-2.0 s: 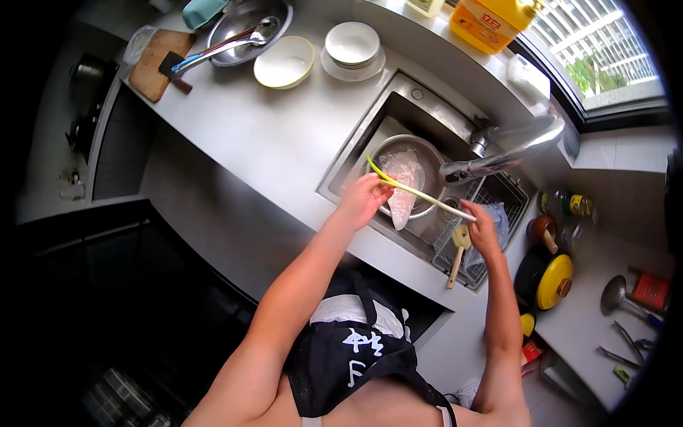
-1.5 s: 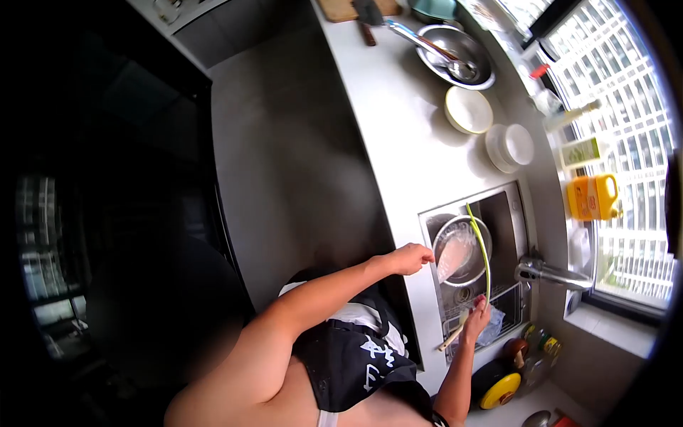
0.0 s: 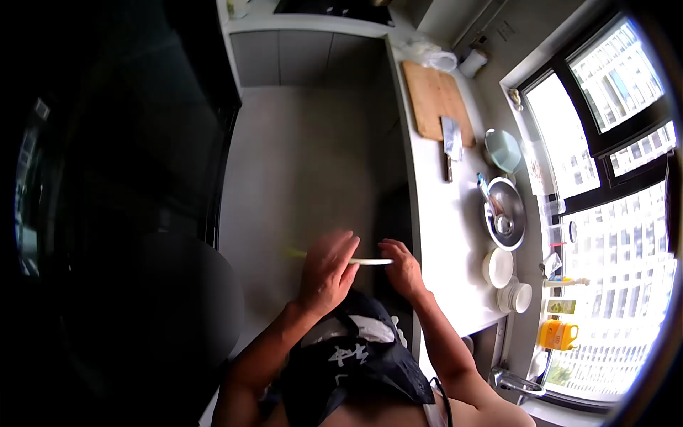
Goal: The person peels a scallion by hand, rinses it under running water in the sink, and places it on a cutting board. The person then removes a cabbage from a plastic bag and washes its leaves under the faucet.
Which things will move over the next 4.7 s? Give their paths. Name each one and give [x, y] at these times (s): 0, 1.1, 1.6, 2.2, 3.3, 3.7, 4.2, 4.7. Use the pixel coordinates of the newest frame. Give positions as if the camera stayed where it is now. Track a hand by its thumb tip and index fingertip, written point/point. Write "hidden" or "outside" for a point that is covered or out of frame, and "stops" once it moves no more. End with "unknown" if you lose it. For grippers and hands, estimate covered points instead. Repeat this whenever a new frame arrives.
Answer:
scallion: [354, 260] [414, 71] [451, 83] [447, 87] [447, 87] [446, 87] [449, 86] [451, 83]
cleaver with wooden handle: [451, 142] [451, 142] [450, 140] [479, 33] [474, 72] [473, 32] [467, 67] [469, 127]
left hand: [350, 258]/[348, 245] [408, 68]/[406, 69] [451, 82]/[448, 82] [446, 85]/[447, 85] [444, 84]/[448, 85] [443, 84]/[447, 85] [446, 83]/[449, 84] [448, 81]/[451, 82]
right hand: [391, 259]/[381, 243] [435, 165]/[445, 165] [441, 160]/[444, 162] [470, 56]/[477, 55] [466, 64]/[469, 75] [475, 44]/[477, 47] [477, 62]/[475, 74] [458, 122]/[467, 124]

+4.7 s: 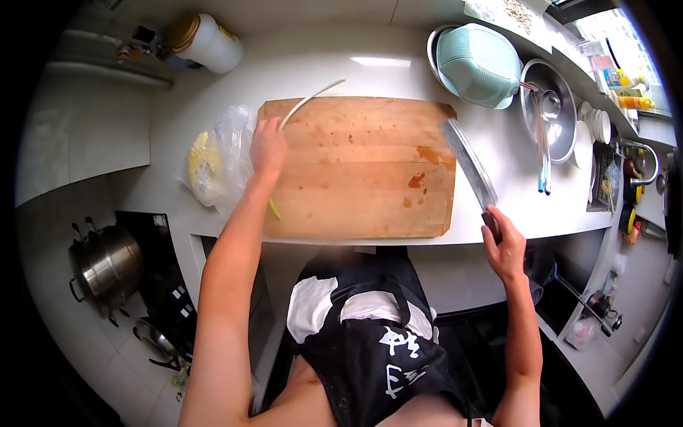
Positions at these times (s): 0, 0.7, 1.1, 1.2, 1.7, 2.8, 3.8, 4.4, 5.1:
cleaver with wooden handle: [470, 165] [446, 151] stops
clear plastic bag: [222, 162] [222, 162] [222, 170] [216, 171] [221, 177] [198, 197] [172, 166] stops
napa cabbage: [204, 168] [204, 168] [201, 164] [202, 164] [198, 167] [170, 198] [316, 177] [326, 185] outside
left hand: [279, 129]/[280, 120] [186, 174]/[179, 180] [191, 177]/[193, 177] [187, 181]/[191, 181] [194, 186]/[200, 181] [174, 211]/[179, 196] [166, 199]/[155, 194] [312, 241]/[294, 178] outside
right hand: [488, 224]/[493, 204] [457, 193]/[459, 171] [245, 160]/[240, 158] [219, 169]/[216, 170] [224, 157]/[224, 162] [196, 189]/[199, 167] [330, 193]/[329, 184] [325, 247]/[350, 178] outside/[481, 408]

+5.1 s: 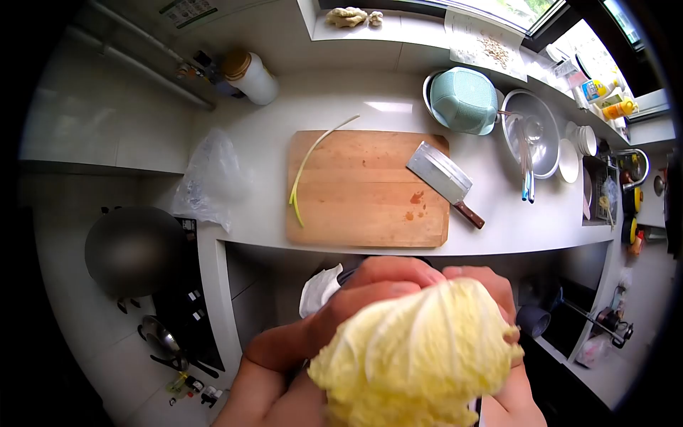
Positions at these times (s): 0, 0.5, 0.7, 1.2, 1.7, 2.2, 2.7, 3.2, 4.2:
napa cabbage: [416, 358] [437, 357] [415, 287] [403, 235] [430, 219] [470, 220] [534, 258] [587, 290] [609, 206]
left hand: [423, 353]/[427, 294] [417, 341]/[425, 287] [415, 329]/[412, 265] [403, 277]/[399, 219] [422, 233]/[413, 201] [461, 221]/[453, 199] [536, 246]/[527, 242] [596, 279]/[588, 277] [613, 205]/[608, 205]
right hand: [460, 334]/[458, 288] [448, 336]/[488, 300] [418, 315]/[471, 262] [411, 293]/[442, 223] [437, 265]/[466, 212] [488, 255]/[488, 221] [547, 281]/[536, 267] [593, 298]/[583, 289] [620, 223]/[620, 219]

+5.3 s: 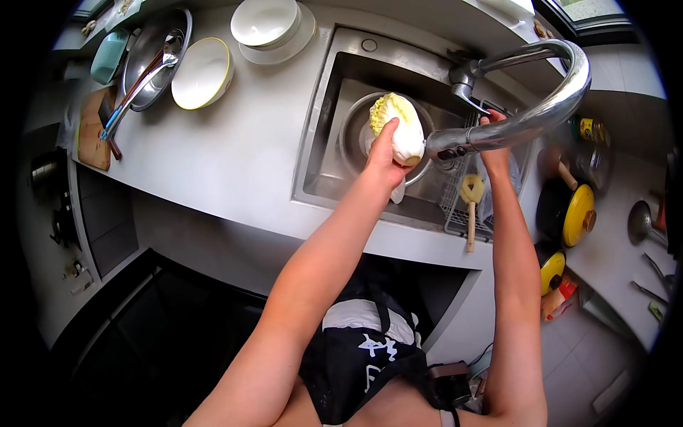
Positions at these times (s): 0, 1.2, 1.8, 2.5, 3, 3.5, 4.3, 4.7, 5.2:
napa cabbage: [398, 128] [405, 133] [401, 131] [402, 127] [396, 128] [402, 129] [405, 134] [403, 129] [408, 115]
left hand: [396, 115]/[402, 120] [396, 121]/[399, 131] [392, 121]/[403, 129] [398, 114]/[391, 126] [400, 116]/[400, 122] [397, 118]/[393, 124] [393, 125]/[388, 130] [405, 124]/[397, 125] [412, 105]/[404, 104]
right hand: [482, 118]/[487, 113] [411, 122]/[421, 116] [406, 136]/[422, 118] [411, 111]/[408, 111] [412, 129]/[422, 116] [415, 124]/[427, 114] [428, 120]/[417, 115] [422, 127]/[421, 124] [424, 107]/[432, 106]

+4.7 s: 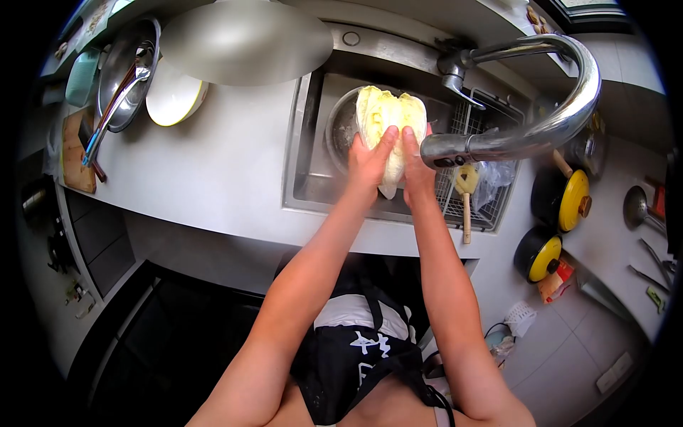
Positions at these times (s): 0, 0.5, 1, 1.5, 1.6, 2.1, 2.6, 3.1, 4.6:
napa cabbage: [392, 128] [396, 113] [387, 125] [396, 129] [393, 126] [399, 121] [404, 119] [411, 126] [395, 123]
left hand: [394, 126]/[385, 123] [400, 104]/[392, 101] [394, 105]/[395, 112] [395, 104]/[387, 103] [392, 101]/[389, 99] [378, 95]/[393, 98] [366, 94]/[393, 93] [382, 108]/[380, 104] [387, 119]/[382, 106]
right hand: [412, 126]/[410, 120] [413, 105]/[420, 100] [405, 123]/[414, 105] [400, 143]/[412, 127] [403, 140]/[416, 123] [405, 137]/[421, 120] [415, 137]/[417, 120] [432, 140]/[427, 128] [414, 133]/[419, 126]

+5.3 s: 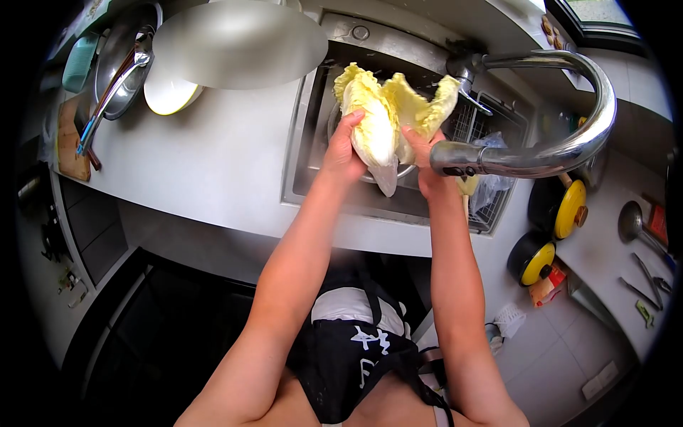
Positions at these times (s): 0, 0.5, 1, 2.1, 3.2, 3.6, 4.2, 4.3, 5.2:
napa cabbage: [384, 120] [404, 119] [415, 118] [425, 111] [416, 126] [405, 136] [406, 133] [404, 140] [396, 143]
left hand: [361, 109]/[377, 97] [401, 117]/[391, 107] [388, 108]/[388, 109] [411, 99]/[414, 101] [387, 109]/[406, 112] [388, 121]/[401, 121] [397, 125]/[400, 119] [394, 129]/[397, 124] [375, 124]/[403, 125]
right hand: [408, 123]/[409, 109] [414, 127]/[410, 118] [426, 128]/[425, 119] [433, 121]/[442, 105] [426, 142]/[429, 135] [413, 144]/[413, 131] [413, 145]/[422, 133] [414, 151]/[419, 137] [411, 152]/[410, 159]

